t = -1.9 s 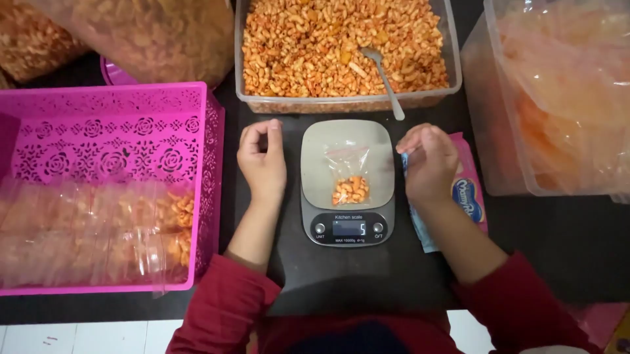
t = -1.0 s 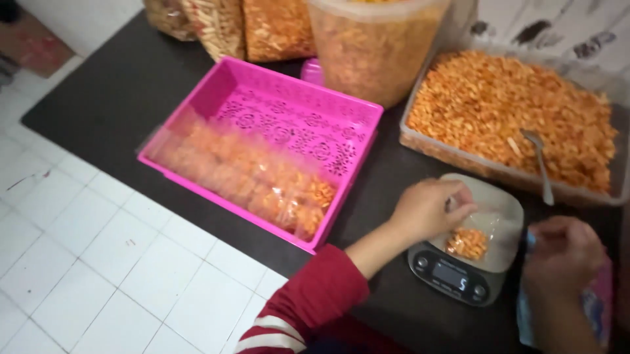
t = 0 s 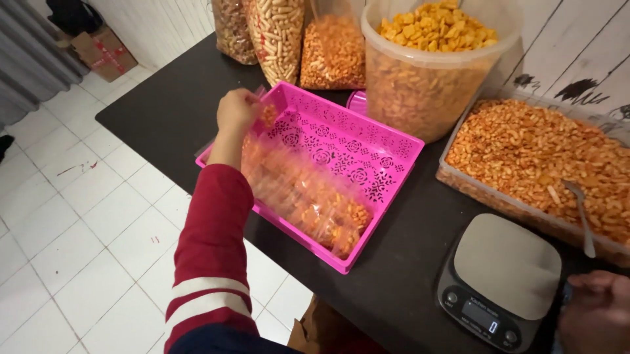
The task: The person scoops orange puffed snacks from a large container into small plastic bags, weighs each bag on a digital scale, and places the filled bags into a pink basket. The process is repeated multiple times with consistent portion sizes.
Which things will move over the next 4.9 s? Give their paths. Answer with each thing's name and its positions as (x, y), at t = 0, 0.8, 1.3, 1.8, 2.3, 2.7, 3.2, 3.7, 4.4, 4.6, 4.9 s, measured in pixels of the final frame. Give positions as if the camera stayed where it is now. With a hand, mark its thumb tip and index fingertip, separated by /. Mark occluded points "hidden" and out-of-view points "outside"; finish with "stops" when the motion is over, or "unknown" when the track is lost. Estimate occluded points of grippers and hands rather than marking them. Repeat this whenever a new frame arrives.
small clear snack bag: (264, 111) (257, 125) (264, 134) stops
left hand: (254, 106)/(260, 105) (243, 118)/(242, 116) (364, 42)/(355, 54) (521, 146)/(513, 146) (500, 180)/(501, 180) (500, 181)/(501, 181) (503, 183)/(502, 182) (505, 181)/(505, 181) (505, 181)/(505, 181) (505, 180)/(505, 180) (547, 191)/(553, 193)
right hand: (607, 278)/(584, 288) (611, 275)/(587, 281) (577, 287)/(567, 280) (608, 273)/(575, 281) outside outside outside outside outside outside outside

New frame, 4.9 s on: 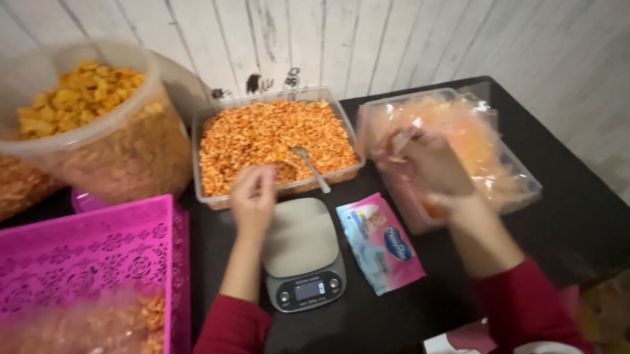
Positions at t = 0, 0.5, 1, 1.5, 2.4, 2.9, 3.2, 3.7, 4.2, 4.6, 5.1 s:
small clear snack bag: (396, 146) (260, 140) (248, 123) (252, 118) (235, 136) stops
metal spoon: (312, 168) (312, 168) (312, 168) (312, 168) (312, 168) (301, 136) (307, 115) (302, 112) (297, 108) (281, 97) (296, 113)
left hand: (270, 171)/(275, 169) (262, 150)/(256, 147) (249, 136)/(242, 137) (251, 135)/(248, 123) (258, 139)/(234, 118) (256, 138)/(233, 120) (257, 138)/(234, 120) (258, 138)/(236, 121) (263, 141)/(237, 122) stops
right hand: (389, 143)/(391, 144) (281, 130)/(272, 118) (258, 122)/(252, 114) (263, 126)/(256, 115) (306, 146)/(306, 150) (296, 133)/(289, 132) (310, 91)/(311, 109) (311, 97)/(306, 111) (317, 88)/(306, 98) (300, 74)/(292, 88) (304, 101)/(299, 109)

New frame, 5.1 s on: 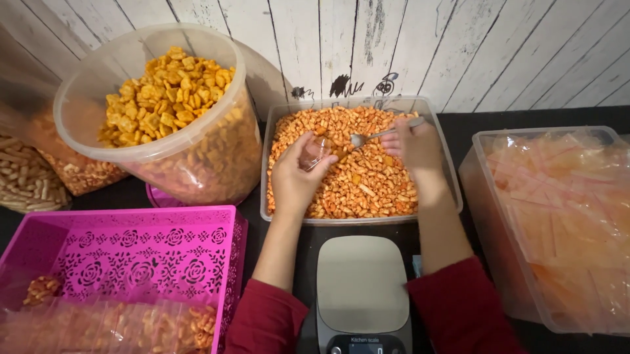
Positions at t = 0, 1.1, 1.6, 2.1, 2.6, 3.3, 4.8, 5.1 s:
small clear snack bag: (316, 152) (312, 152) (312, 152) (317, 153) (305, 154) (326, 202) (362, 284) (362, 284)
metal spoon: (386, 132) (382, 130) (376, 136) (382, 122) (388, 117) (390, 197) stops
left hand: (343, 162)/(313, 135) (339, 159)/(309, 133) (336, 156)/(307, 131) (342, 163)/(312, 135) (317, 147)/(309, 126) (313, 178)/(331, 173) (298, 237)/(304, 246) (332, 250)/(328, 253)
right hand: (400, 120)/(390, 126) (398, 115)/(390, 124) (391, 127)/(381, 131) (415, 109)/(399, 113) (417, 106)/(404, 109) (383, 221)/(386, 201) (429, 243)/(415, 250) (425, 245)/(413, 249)

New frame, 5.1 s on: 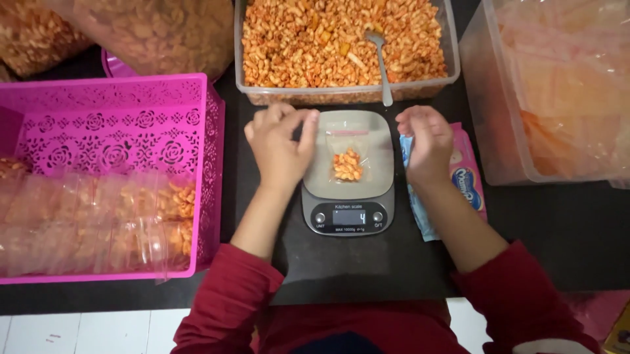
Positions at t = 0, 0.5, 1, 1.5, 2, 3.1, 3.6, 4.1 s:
small clear snack bag: (346, 155) (348, 154) (349, 144) (333, 59) (294, 18) (284, 17) stops
metal spoon: (381, 65) (381, 65) (381, 65) (377, 55) (374, 45) outside outside outside
left hand: (315, 117)/(311, 122) (337, 140)/(330, 137) (349, 128)/(346, 126) (363, 89)/(330, 1) (320, 27)/outside (313, 22)/outside (317, 27)/outside (320, 24)/outside
right hand: (414, 110)/(401, 117) (373, 135)/(369, 117) (374, 121)/(366, 103) (353, 57)/(335, 43) (379, 48)/(367, 46) outside outside outside

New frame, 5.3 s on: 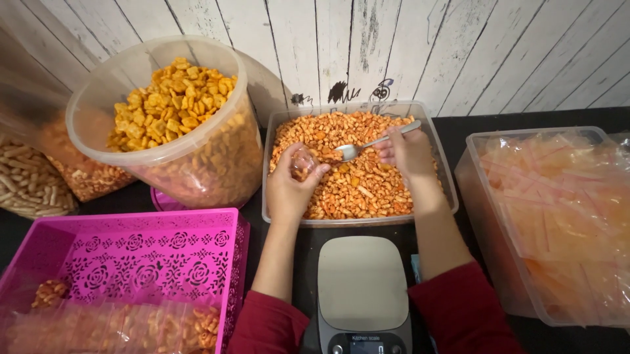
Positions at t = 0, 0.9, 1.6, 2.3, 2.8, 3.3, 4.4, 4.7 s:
small clear snack bag: (304, 164) (304, 164) (307, 167) (356, 237) (359, 288) (359, 290) (353, 255) (345, 217)
metal spoon: (375, 142) (376, 130) (366, 154) (374, 194) stops
left hand: (330, 168)/(301, 145) (332, 167)/(303, 144) (303, 158)/(315, 147) (355, 213)/(362, 210) (337, 262)/(327, 269) (302, 238)/(301, 259) (348, 254)/(351, 251) (345, 223)/(333, 229)
right hand: (392, 129)/(385, 134) (402, 119)/(388, 123) (363, 147)/(362, 150) (375, 223)/(372, 203) (381, 265)/(378, 258) (414, 250)/(409, 242) (366, 244)/(382, 243) (361, 222)/(351, 217)

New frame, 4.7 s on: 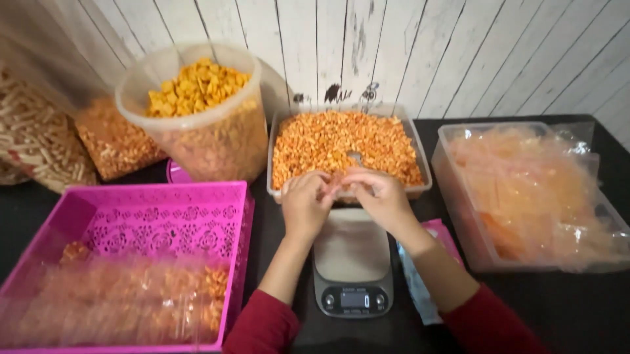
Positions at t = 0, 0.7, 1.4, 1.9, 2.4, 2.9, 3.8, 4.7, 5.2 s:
small clear snack bag: (337, 183) (330, 144) (329, 145) (330, 155) (330, 159) (331, 159) (317, 144) (351, 239) (350, 255)
metal spoon: (356, 159) (356, 159) (381, 113) (358, 128) (359, 132) (361, 131) (374, 139) (369, 176) (369, 176)
left hand: (337, 191)/(327, 194) (336, 158)/(328, 139) (337, 158)/(327, 139) (337, 174)/(330, 132) (331, 169)/(331, 135) (337, 173)/(328, 137) (323, 146)/(320, 125) (359, 217)/(359, 216) (308, 211)/(308, 214)
right hand: (350, 185)/(341, 181) (374, 166)/(357, 164) (400, 99)/(386, 114) (373, 119)/(363, 127) (375, 119)/(364, 129) (373, 120)/(359, 133) (369, 133)/(370, 138) (363, 212)/(363, 207) (370, 221)/(367, 221)

